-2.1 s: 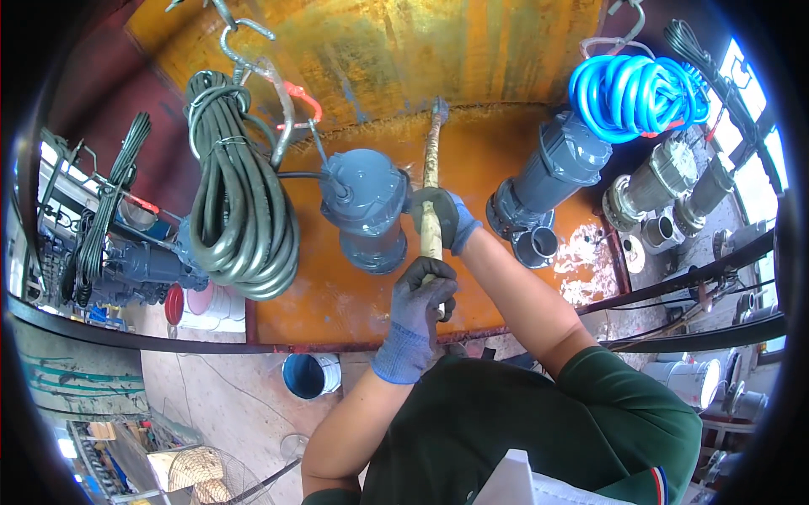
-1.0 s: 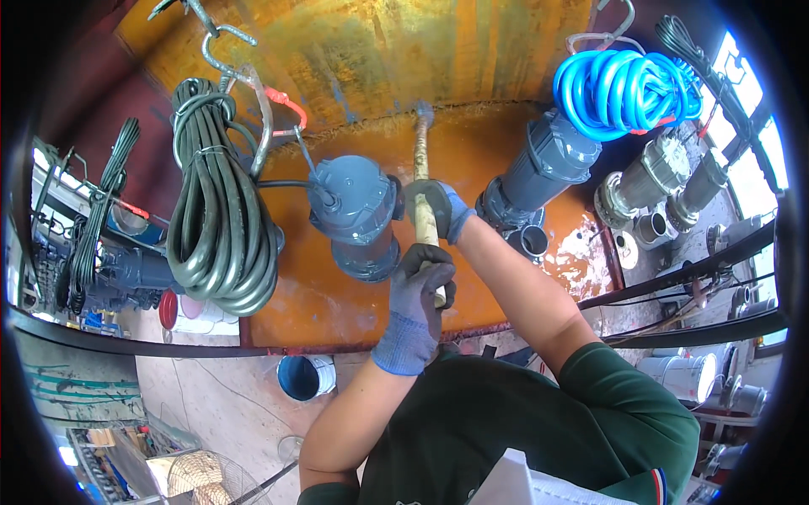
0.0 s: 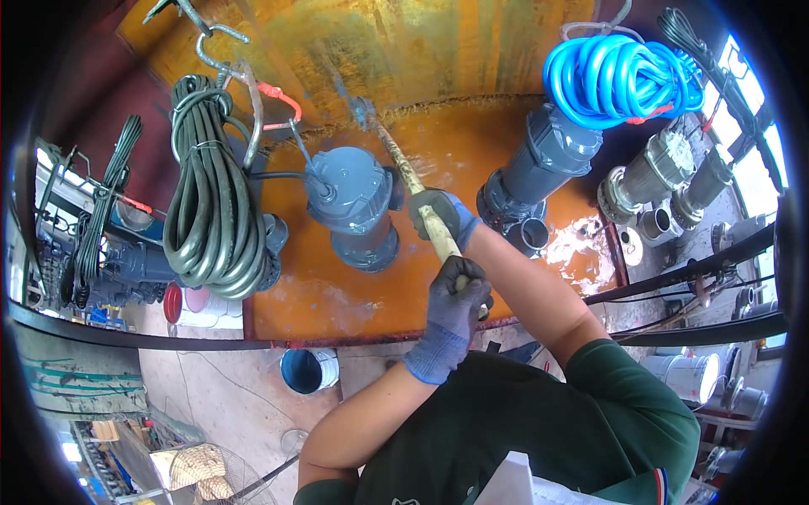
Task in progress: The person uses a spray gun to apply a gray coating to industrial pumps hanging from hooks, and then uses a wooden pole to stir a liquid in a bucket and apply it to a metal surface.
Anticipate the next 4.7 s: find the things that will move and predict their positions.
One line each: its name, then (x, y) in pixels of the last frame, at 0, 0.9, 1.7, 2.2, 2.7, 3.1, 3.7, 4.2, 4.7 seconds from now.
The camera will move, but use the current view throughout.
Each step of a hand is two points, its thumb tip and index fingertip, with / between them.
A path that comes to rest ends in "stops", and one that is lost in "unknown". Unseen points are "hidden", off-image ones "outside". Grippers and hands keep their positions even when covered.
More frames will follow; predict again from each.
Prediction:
long wooden pole with paint-covered tip: (423, 208) (465, 160) (417, 184) (460, 186) (465, 263) (478, 325) (399, 334) (325, 273) (252, 216)
left hand: (483, 282)/(479, 274) (473, 199)/(471, 195) (460, 221)/(456, 216) (478, 244)/(475, 236) (485, 331)/(493, 298) (420, 363)/(420, 361) (422, 333)/(423, 333) (343, 245)/(343, 246) (279, 209)/(287, 209)
right hand: (413, 200)/(410, 204) (455, 145)/(455, 154) (399, 175)/(401, 179) (449, 178)/(451, 182) (466, 264)/(463, 262) (503, 378)/(504, 343) (453, 412)/(457, 379) (389, 446)/(405, 389) (287, 283)/(288, 258)

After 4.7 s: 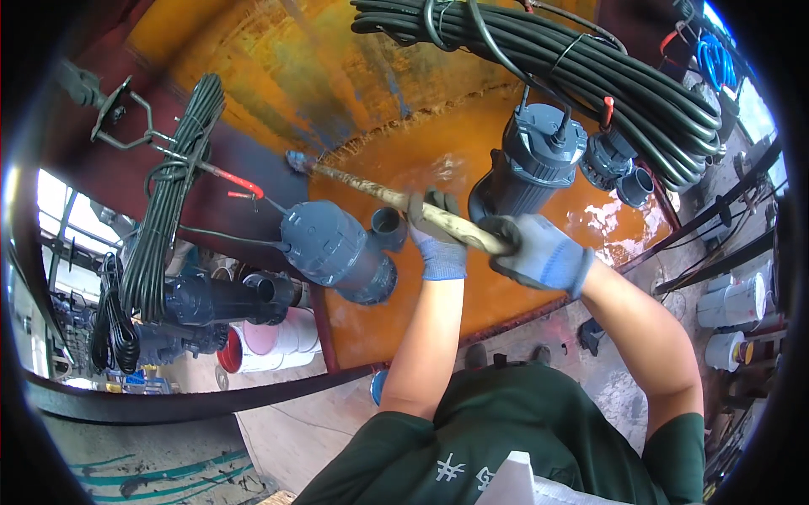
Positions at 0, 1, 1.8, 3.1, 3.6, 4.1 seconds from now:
long wooden pole with paint-covered tip: (398, 201) (463, 180) (411, 162) (410, 168) (457, 200) (396, 168)
left hand: (417, 194)/(422, 195) (509, 193)/(509, 200) (431, 155)/(433, 173) (436, 162)/(436, 185) (495, 212)/(491, 214) (422, 160)/(419, 183)
right hand: (499, 258)/(485, 232) (558, 256)/(550, 226) (510, 216)/(493, 199) (527, 242)/(511, 215) (564, 338)/(562, 294) (507, 231)/(493, 207)

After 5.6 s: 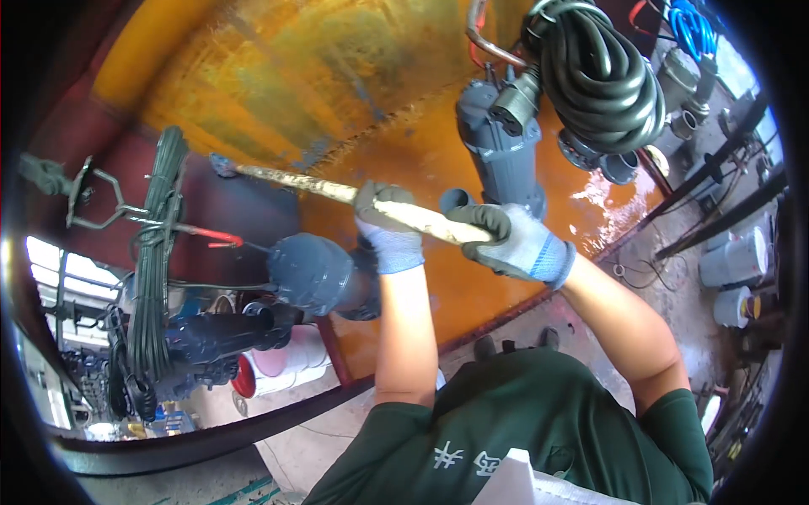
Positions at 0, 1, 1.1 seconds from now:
long wooden pole with paint-covered tip: (354, 196) (402, 219) (396, 223)
left hand: (376, 182)/(375, 205) (460, 233)/(457, 232) (449, 231)/(447, 233)
right hand: (469, 251)/(456, 223) (555, 346)/(547, 310) (548, 342)/(538, 306)

